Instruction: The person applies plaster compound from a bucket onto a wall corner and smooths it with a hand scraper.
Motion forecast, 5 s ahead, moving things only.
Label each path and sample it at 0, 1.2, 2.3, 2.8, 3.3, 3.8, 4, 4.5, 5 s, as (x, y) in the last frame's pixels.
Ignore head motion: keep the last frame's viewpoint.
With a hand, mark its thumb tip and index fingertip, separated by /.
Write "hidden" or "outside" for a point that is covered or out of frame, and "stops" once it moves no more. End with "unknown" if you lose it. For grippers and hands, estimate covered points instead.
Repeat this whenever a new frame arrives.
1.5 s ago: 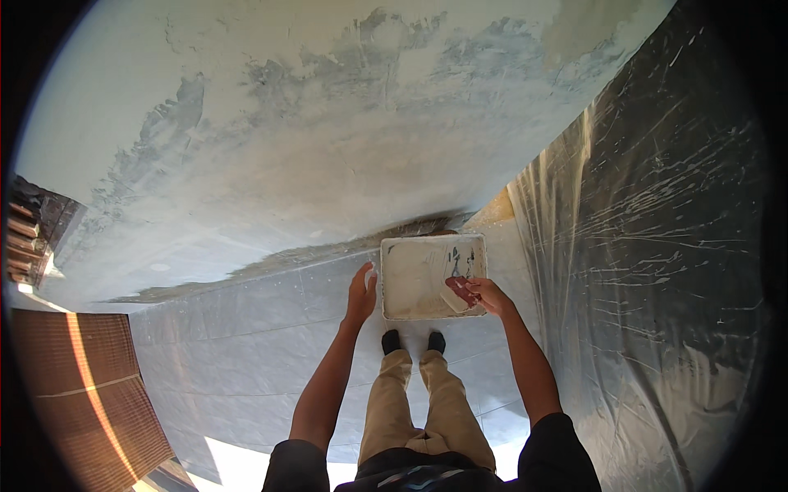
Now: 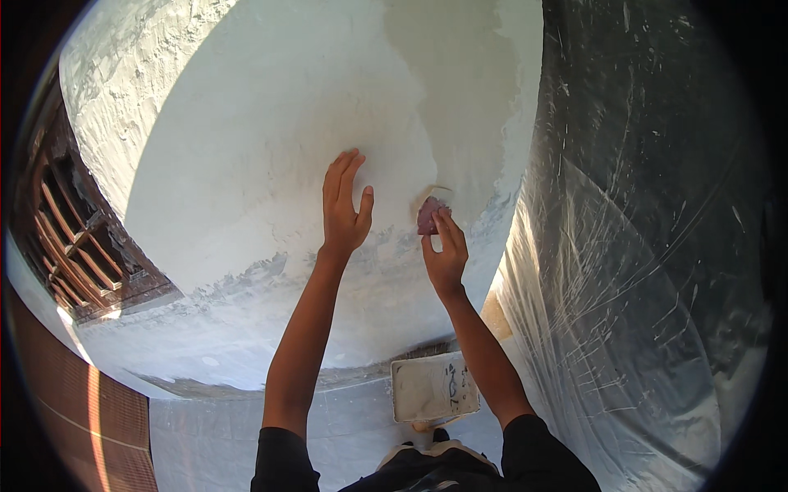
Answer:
red-handled flat brush: (430, 213) (441, 240) (465, 200) (481, 195) (481, 205) (491, 200) (473, 209) (468, 210) (483, 186)
right hand: (432, 235)/(437, 214) (454, 259)/(450, 244) (475, 204)/(481, 191) (491, 198)/(495, 188) (491, 210)/(494, 199) (502, 206)/(505, 196) (483, 212)/(488, 202) (483, 211)/(483, 200) (489, 191)/(492, 180)

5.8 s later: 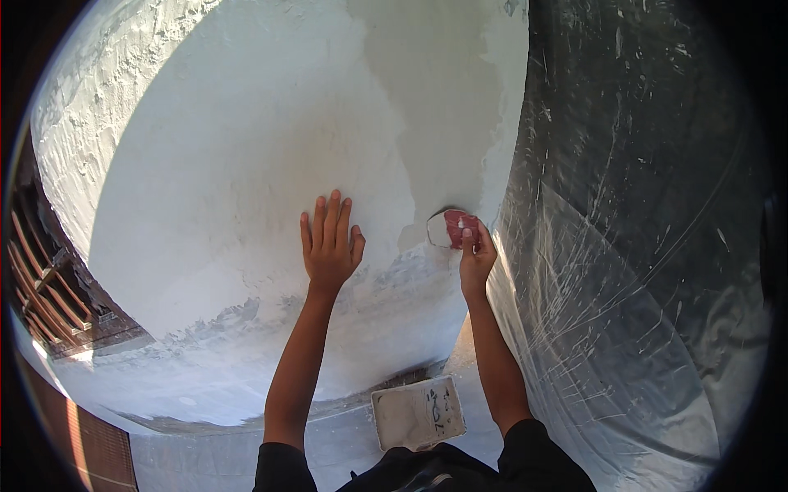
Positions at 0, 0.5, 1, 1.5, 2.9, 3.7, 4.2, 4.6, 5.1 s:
red-handled flat brush: (453, 229) (473, 231) (438, 233) (456, 221) (458, 220) (453, 232) (459, 231) (495, 241) (470, 294)
right hand: (466, 231)/(470, 220) (485, 233)/(487, 223) (461, 230)/(464, 218) (469, 224)/(471, 212) (468, 226)/(470, 215) (466, 236)/(465, 225) (473, 237)/(476, 225) (505, 247)/(507, 239) (481, 298)/(482, 292)

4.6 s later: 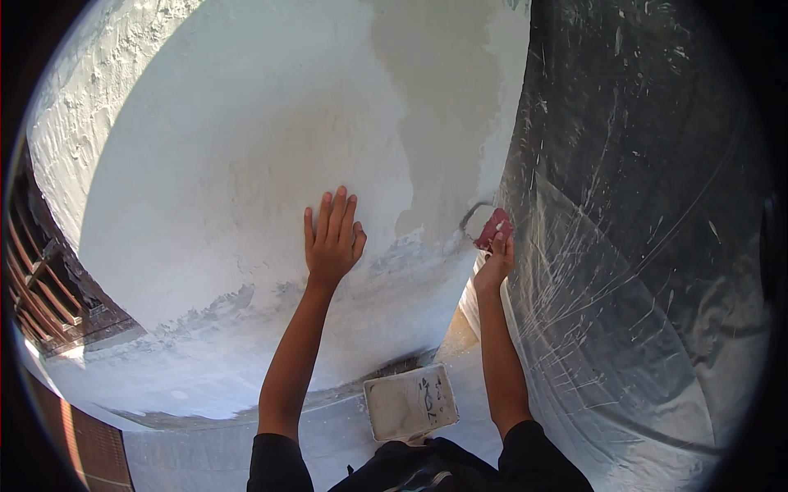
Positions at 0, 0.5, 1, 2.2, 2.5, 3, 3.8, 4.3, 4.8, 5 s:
red-handled flat brush: (489, 228) (464, 281) (436, 352) (410, 425) (407, 429) (416, 427) (432, 420) (428, 389) (433, 317) (440, 294)
left hand: (351, 223)/(351, 196) (367, 257)/(365, 228) (366, 345)/(366, 323) (377, 440)/(369, 432) (379, 442)/(370, 435) (377, 441)/(368, 433) (374, 437)/(365, 429) (374, 396)/(367, 383) (345, 322)/(340, 299) (334, 296)/(328, 271)
right hand: (499, 233)/(501, 227) (475, 284)/(475, 279) (446, 350)/(446, 347) (417, 422)/(412, 420) (413, 425)/(409, 423) (421, 423)/(417, 421) (434, 412)/(431, 412) (435, 385)/(433, 382) (443, 325)/(444, 311) (447, 304)/(450, 290)

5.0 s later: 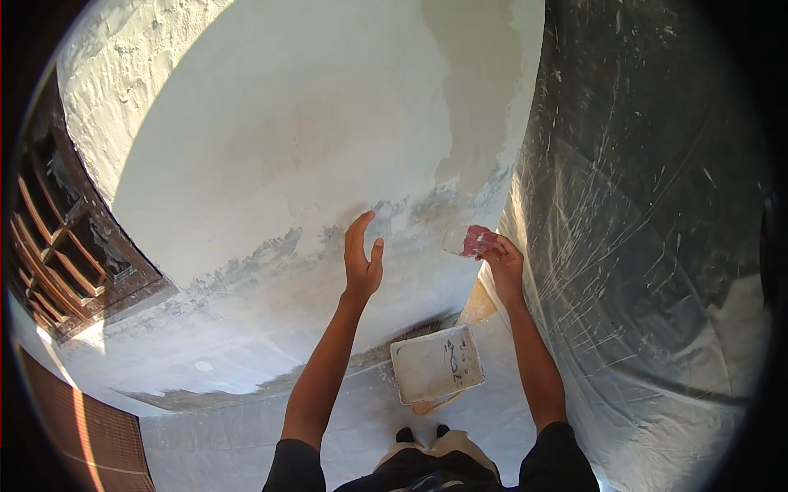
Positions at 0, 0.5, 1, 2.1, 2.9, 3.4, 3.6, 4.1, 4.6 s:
red-handled flat brush: (473, 241) (467, 202) (437, 197) (416, 217) (466, 193) (484, 173) (471, 178) (489, 177) (457, 190)
left hand: (378, 240)/(372, 216) (382, 170)/(378, 139) (378, 168)/(370, 139) (386, 172)/(381, 144) unknown
right hand: (480, 250)/(482, 238) (470, 216)/(475, 214) (433, 218)/(442, 206) (419, 235)/(423, 220) (473, 198)/(476, 188) (490, 178)/(490, 171) (482, 182)/(485, 173) (492, 184)/(494, 178) (471, 192)/(473, 183)

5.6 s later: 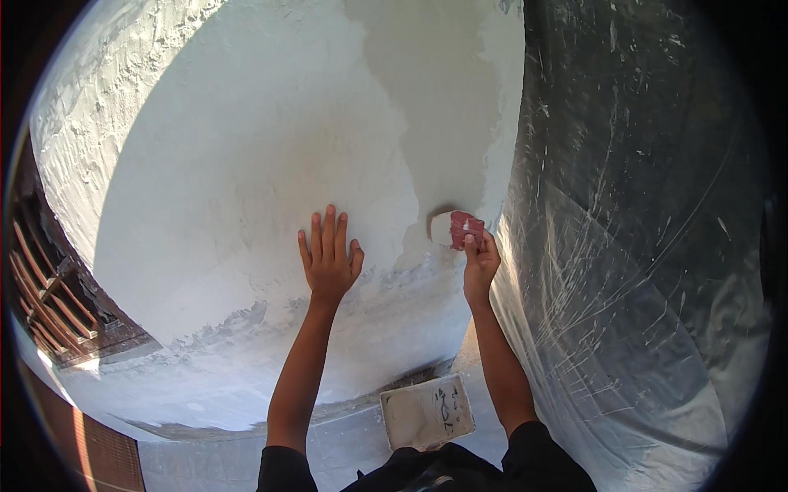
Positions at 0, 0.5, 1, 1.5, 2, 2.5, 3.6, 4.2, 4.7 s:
red-handled flat brush: (459, 230) (440, 235) (476, 238) (446, 251) (458, 248) (476, 247) (486, 244) (482, 247) (492, 245)
right hand: (465, 238)/(468, 229) (454, 239)/(458, 228) (479, 246)/(481, 237) (456, 257)/(456, 247) (465, 255)/(467, 247) (481, 254)/(482, 247) (490, 251)/(491, 243) (491, 252)/(490, 244) (500, 253)/(501, 247)

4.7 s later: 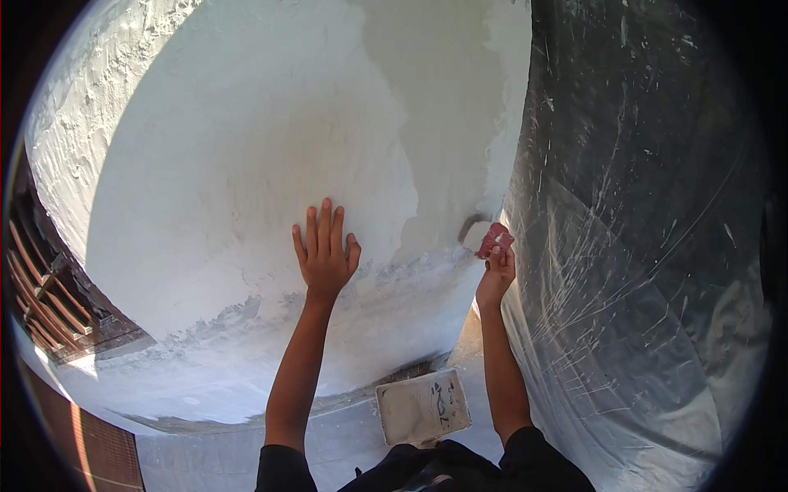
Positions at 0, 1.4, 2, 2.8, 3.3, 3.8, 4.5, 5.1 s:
red-handled flat brush: (489, 240) (417, 249) (477, 237) (450, 252) (473, 248) (478, 239) (421, 260) (457, 255)
right hand: (497, 248)/(498, 242) (427, 255)/(428, 243) (484, 241)/(485, 233) (465, 253)/(465, 245) (474, 257)/(473, 251) (476, 249)/(478, 241) (434, 267)/(435, 257) (459, 264)/(459, 257)

